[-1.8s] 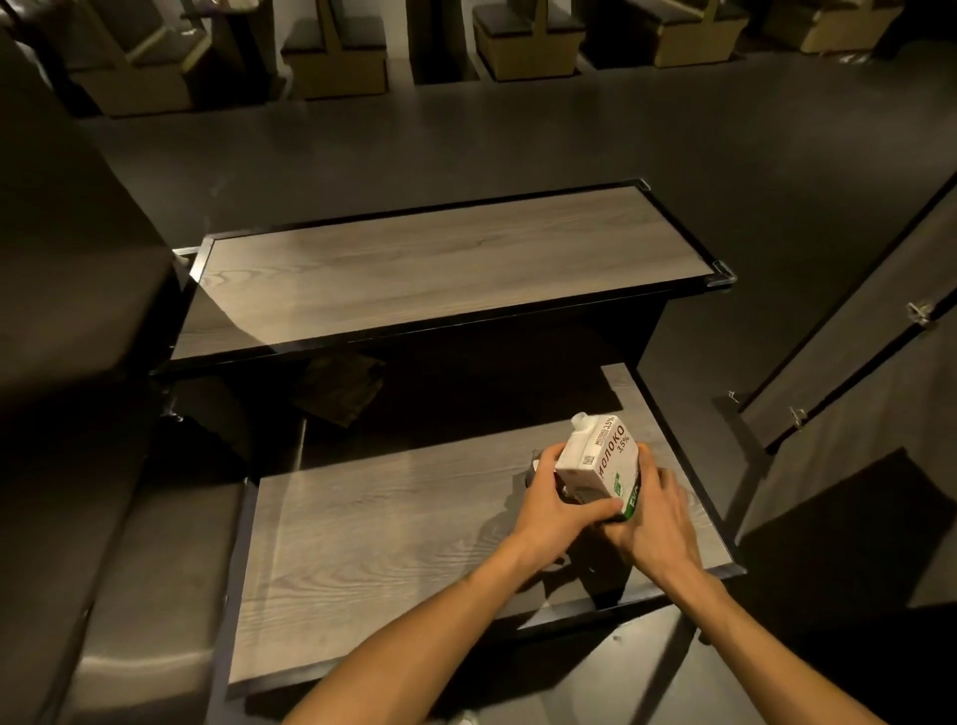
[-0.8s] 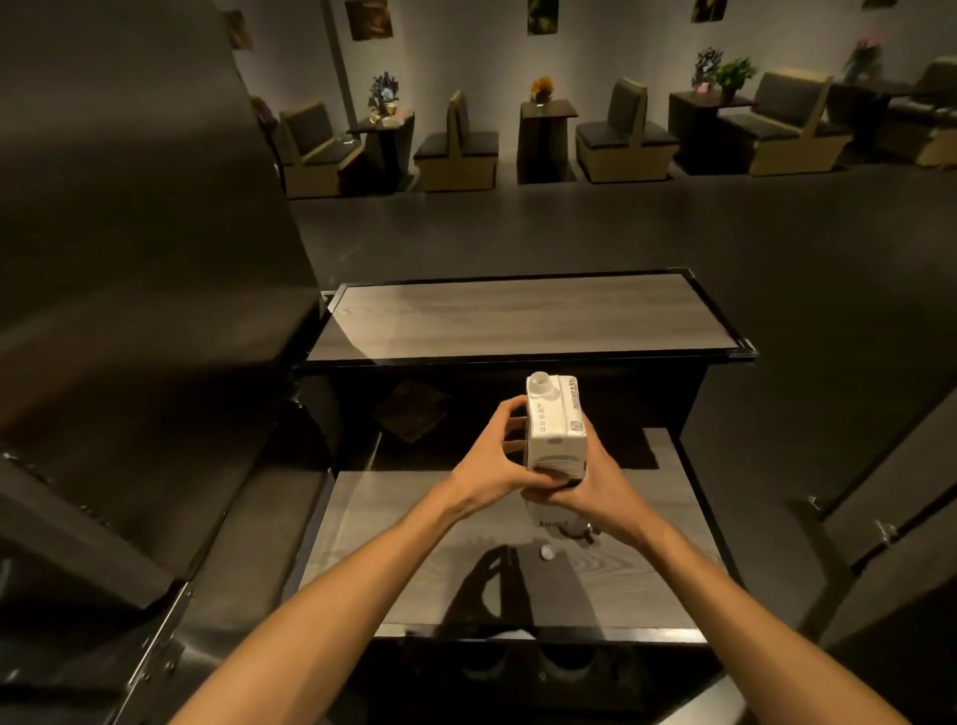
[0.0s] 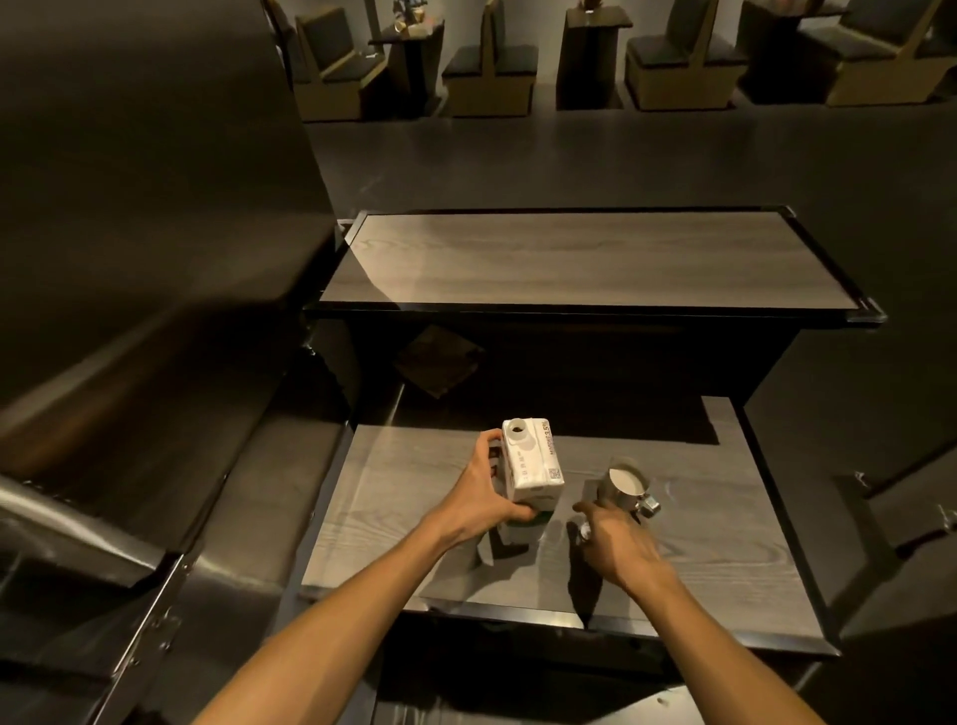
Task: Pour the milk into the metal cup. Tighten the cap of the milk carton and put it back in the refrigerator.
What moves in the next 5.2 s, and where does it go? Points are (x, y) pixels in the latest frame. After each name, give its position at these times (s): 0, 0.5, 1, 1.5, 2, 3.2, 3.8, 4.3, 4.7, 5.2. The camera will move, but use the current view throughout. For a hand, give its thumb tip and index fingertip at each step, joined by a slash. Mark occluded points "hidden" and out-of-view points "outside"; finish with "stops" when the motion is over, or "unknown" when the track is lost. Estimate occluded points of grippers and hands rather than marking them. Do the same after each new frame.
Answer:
white and green milk carton: (531, 472) (519, 483) (518, 497) (511, 497) stops
small white screw cap: (585, 529) (555, 481) (513, 414) (493, 443) stops
left hand: (532, 517)/(509, 434) (522, 525)/(503, 446) (521, 537)/(504, 456) (513, 534)/(498, 452) stops
right hand: (579, 531)/(575, 502) (584, 547)/(577, 523) (514, 420)/(518, 401) (502, 456)/(500, 430) (491, 457)/(500, 437) (482, 455)/(509, 448) (487, 457)/(498, 439) (486, 463)/(492, 423) (489, 460)/(500, 443) (491, 459)/(502, 445)

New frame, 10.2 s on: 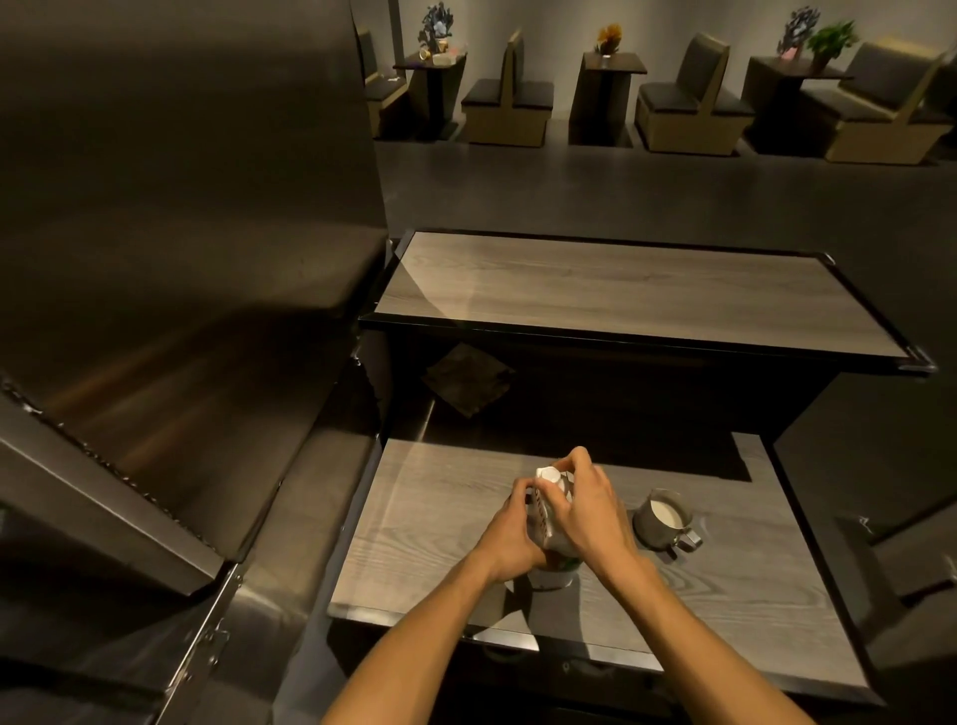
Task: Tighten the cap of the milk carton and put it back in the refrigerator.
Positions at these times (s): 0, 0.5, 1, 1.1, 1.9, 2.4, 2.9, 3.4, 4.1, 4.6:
white and green milk carton: (552, 528) (552, 533) (562, 527) (563, 537) outside hidden hidden hidden hidden hidden
small white screw cap: (547, 474) (549, 471) (553, 436) (547, 436) outside hidden hidden hidden hidden hidden
left hand: (557, 558)/(540, 482) (550, 565)/(541, 478) (575, 557)/(546, 454) (577, 564)/(542, 457) outside unknown
right hand: (537, 478)/(556, 471) (535, 474)/(557, 467) (523, 539)/(591, 401) (531, 536)/(590, 411) unknown

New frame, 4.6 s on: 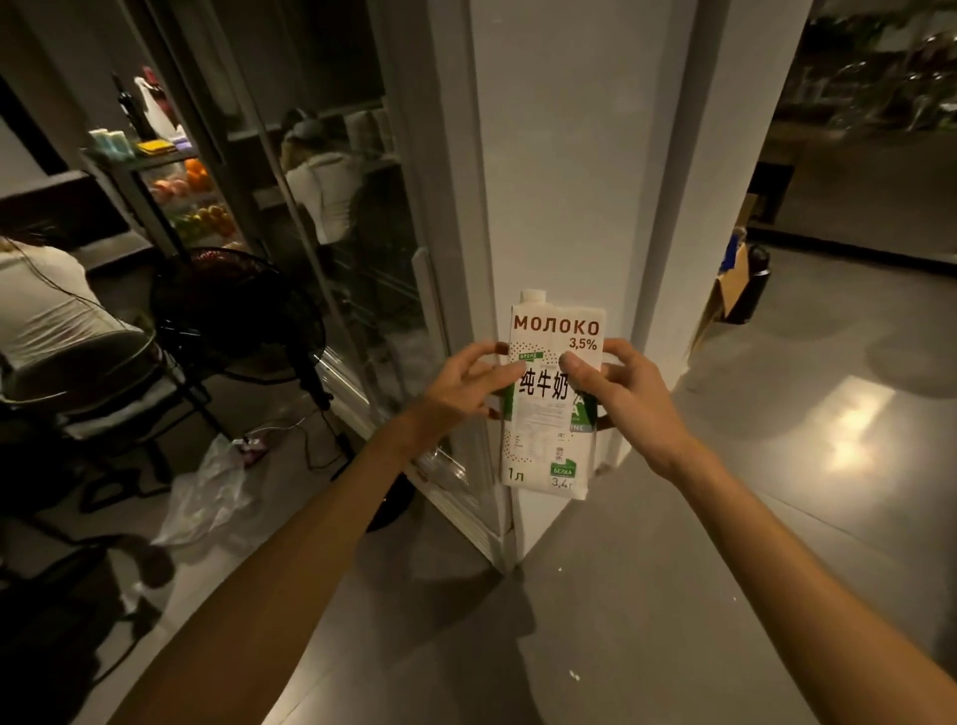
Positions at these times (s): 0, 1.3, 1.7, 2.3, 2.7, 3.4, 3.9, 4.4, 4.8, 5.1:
white and green milk carton: (550, 398) (404, 272) (385, 261) (401, 257) (374, 239) (352, 152) (383, 67) (413, 69) (427, 75) (420, 73)
small white screw cap: (534, 296) (386, 193) (363, 180) (381, 176) (353, 161) (328, 74) outside outside (406, 2) (398, 1)
sliding glass refrigerator door: (359, 262) (350, 200) (343, 198) (344, 193) (320, 187) (296, 174) stops
left hand: (517, 368)/(519, 356) (415, 296)/(432, 251) (426, 301)/(437, 243) (416, 311)/(430, 267) (377, 293)/(395, 257) (354, 272)/(365, 242) (345, 275)/(358, 246) (346, 271)/(359, 242) (343, 269)/(358, 243) (337, 268)/(354, 246)
right hand: (567, 360)/(579, 347) (400, 247)/(446, 239) (382, 235)/(425, 224) (402, 231)/(438, 221) (370, 216)/(410, 205) (353, 131)/(371, 122) (372, 34)/(407, 18) (408, 33)/(430, 19) (421, 44)/(455, 26) (413, 61)/(443, 44)

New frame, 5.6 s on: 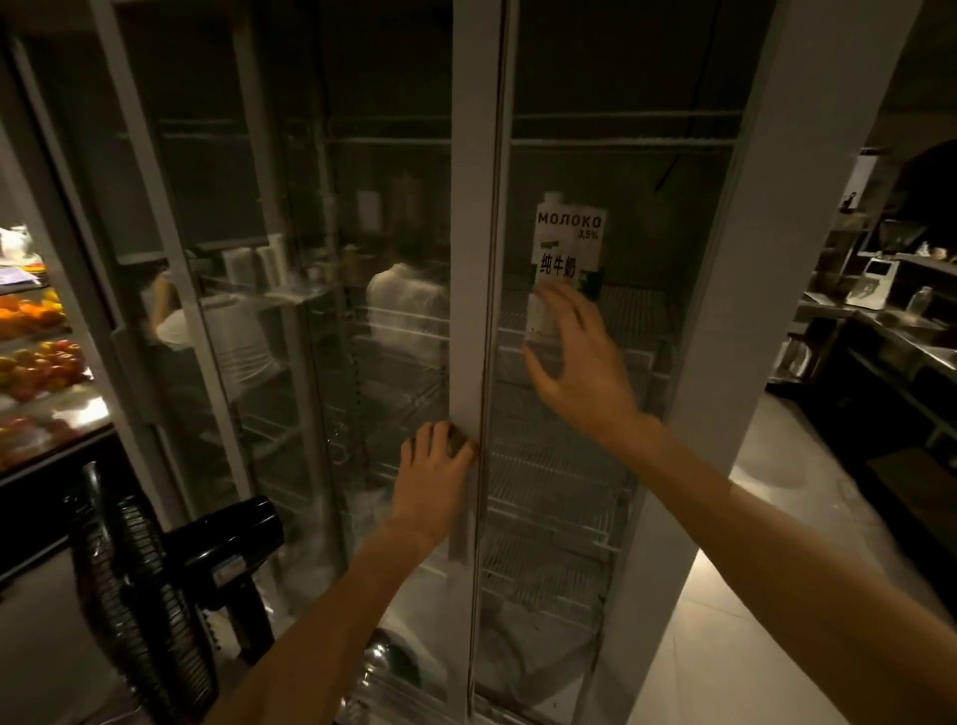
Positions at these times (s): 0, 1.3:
sliding glass refrigerator door: (344, 356) (467, 366)
left hand: (455, 483)/(466, 449) (581, 572)/(606, 511)
right hand: (523, 350)/(541, 290) (629, 443)/(631, 380)

